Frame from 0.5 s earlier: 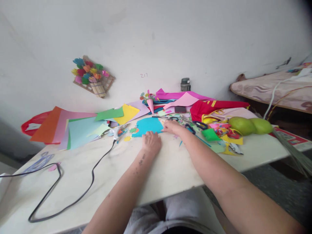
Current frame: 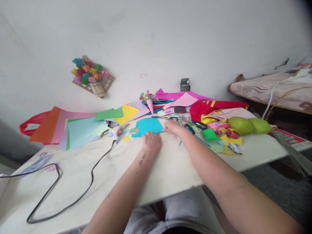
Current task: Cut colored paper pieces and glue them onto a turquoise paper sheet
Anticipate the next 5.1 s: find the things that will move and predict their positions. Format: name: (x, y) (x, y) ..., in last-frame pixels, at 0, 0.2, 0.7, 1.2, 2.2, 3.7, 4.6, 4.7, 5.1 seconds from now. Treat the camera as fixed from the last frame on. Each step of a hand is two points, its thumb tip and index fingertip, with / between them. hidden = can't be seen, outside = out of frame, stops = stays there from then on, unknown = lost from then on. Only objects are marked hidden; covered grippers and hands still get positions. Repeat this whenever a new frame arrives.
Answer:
left hand: (160, 136)/(158, 134) (160, 137)/(158, 134) (160, 136)/(158, 135) (155, 137)/(152, 136) (139, 136)/(137, 138) (137, 136)/(134, 136) (146, 135)/(139, 132) (146, 135)/(140, 132) (141, 136)/(136, 135)
right hand: (162, 130)/(165, 130) (163, 130)/(166, 129) (160, 123)/(158, 124) (153, 130)/(154, 132) (147, 135)/(149, 135) (148, 134)/(151, 133) (148, 134)/(151, 133) (148, 134)/(151, 133) (152, 133)/(156, 130)

